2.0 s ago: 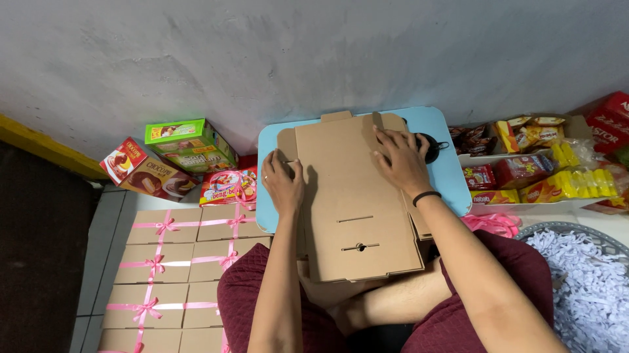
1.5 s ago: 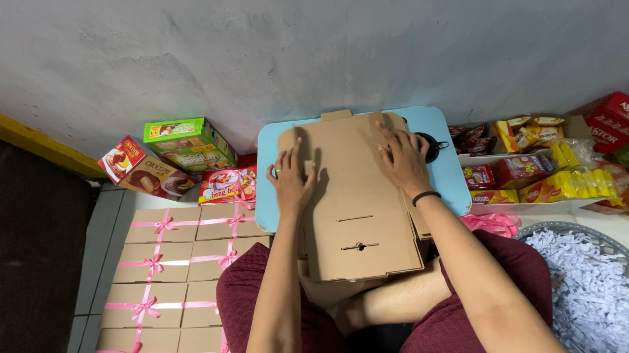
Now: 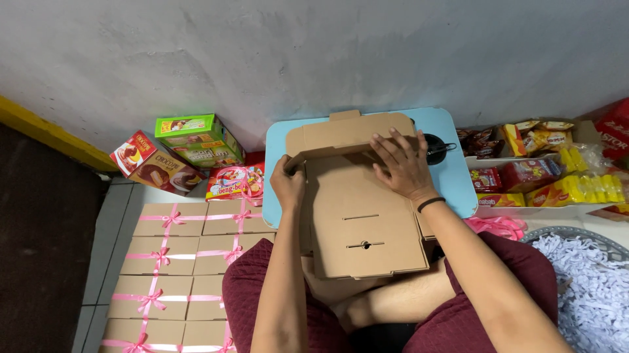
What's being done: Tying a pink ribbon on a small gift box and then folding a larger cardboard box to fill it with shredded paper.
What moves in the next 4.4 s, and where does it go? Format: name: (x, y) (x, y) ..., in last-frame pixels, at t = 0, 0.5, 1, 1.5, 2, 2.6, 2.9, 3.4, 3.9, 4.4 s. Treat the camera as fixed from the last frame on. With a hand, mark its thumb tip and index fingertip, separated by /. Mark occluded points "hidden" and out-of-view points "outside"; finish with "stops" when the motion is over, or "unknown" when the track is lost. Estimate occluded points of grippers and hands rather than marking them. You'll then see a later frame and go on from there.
left hand: (296, 164)/(298, 172) (297, 167)/(278, 148) (296, 166)/(270, 146) (297, 166)/(274, 147) (297, 166)/(275, 147) (297, 165)/(277, 147) (296, 163)/(277, 145) (267, 242)/(272, 228) (272, 244)/(278, 233) (273, 245)/(282, 233)
right hand: (375, 162)/(368, 140) (381, 156)/(371, 138) (446, 193)/(440, 183) (449, 226)/(439, 219) (439, 217)/(437, 209) (399, 209)/(397, 205) (399, 209)/(395, 204) (401, 212)/(396, 200) stops

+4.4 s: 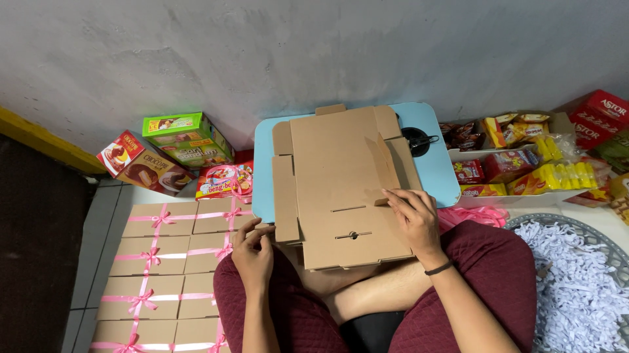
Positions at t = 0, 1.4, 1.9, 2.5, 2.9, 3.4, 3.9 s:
left hand: (265, 240)/(273, 228) (305, 211)/(307, 212) (302, 221)/(309, 212) (299, 225)/(305, 206) (314, 222)/(288, 198) (319, 211)/(313, 195) (319, 209)/(315, 206)
right hand: (389, 205)/(383, 190) (388, 207)/(385, 194) (387, 267)/(388, 226) (388, 232)/(393, 225) (387, 195)/(397, 183) (387, 177)/(388, 169) (370, 204)/(375, 197)

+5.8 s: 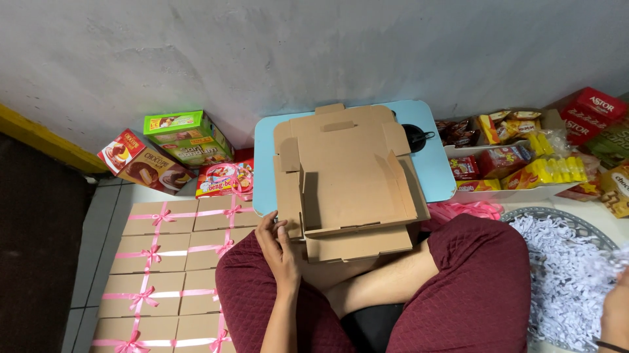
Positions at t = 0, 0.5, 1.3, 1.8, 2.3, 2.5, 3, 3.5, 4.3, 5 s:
white shredded paper clump: hidden (622, 215) (367, 278) (363, 304) (374, 268) (359, 221) (332, 199) stops
left hand: (282, 229)/(276, 211) (294, 235)/(290, 219) (340, 243)/(349, 266) (336, 250)/(372, 223) (368, 271)/(401, 255) (372, 265)/(401, 253) (402, 281)/(420, 276) (403, 285)/(419, 281) (407, 288)/(417, 282) (408, 288)/(417, 281)

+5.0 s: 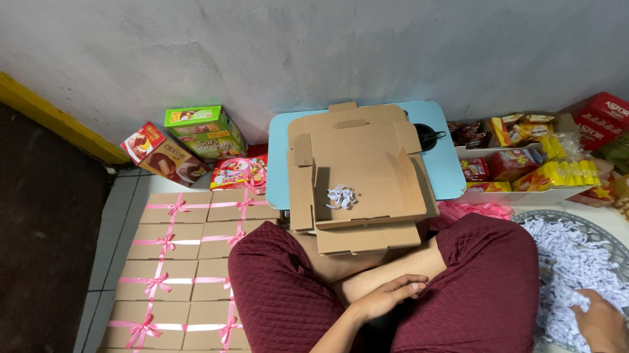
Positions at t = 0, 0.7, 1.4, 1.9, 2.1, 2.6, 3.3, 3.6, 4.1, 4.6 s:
white shredded paper clump: (582, 302) (530, 287) (450, 265) (411, 271) (427, 261) (395, 271) (376, 286) (379, 286) (374, 285) (364, 246)
loose white shredded paper strips: hidden hidden (474, 289) (428, 301) (426, 305) (403, 313) stops
left hand: (416, 286)/(425, 281) (418, 287)/(427, 282) (399, 265)/(399, 232) (416, 288)/(411, 263) (421, 300)/(420, 300) (369, 263)/(396, 249) (356, 253)/(366, 270) (360, 256)/(390, 248) (374, 261)/(387, 239) (357, 267)/(390, 240)
right hand: (572, 307)/(578, 293) (620, 284)/(625, 263) (460, 266)/(448, 246) (412, 275)/(400, 258) (427, 255)/(409, 252) (405, 279)/(394, 260) (386, 294)/(375, 279) (387, 288)/(372, 263) (374, 298)/(361, 256) (354, 318)/(336, 284)

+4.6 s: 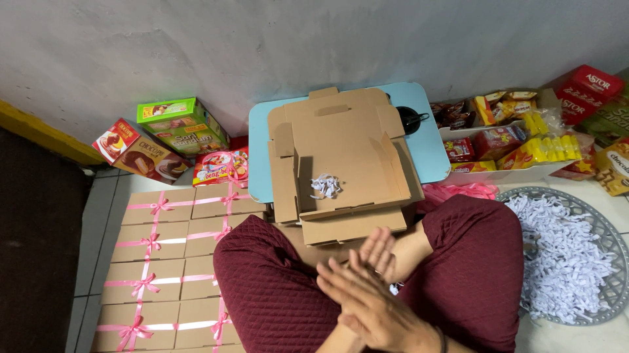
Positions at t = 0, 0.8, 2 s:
white shredded paper clump: (351, 239) (335, 185) (329, 188)
left hand: (344, 260)/(375, 231) (379, 265)/(403, 252) (357, 255)/(375, 258)
right hand: (342, 312)/(322, 279) (331, 178)/(334, 184) (384, 281)/(378, 277)

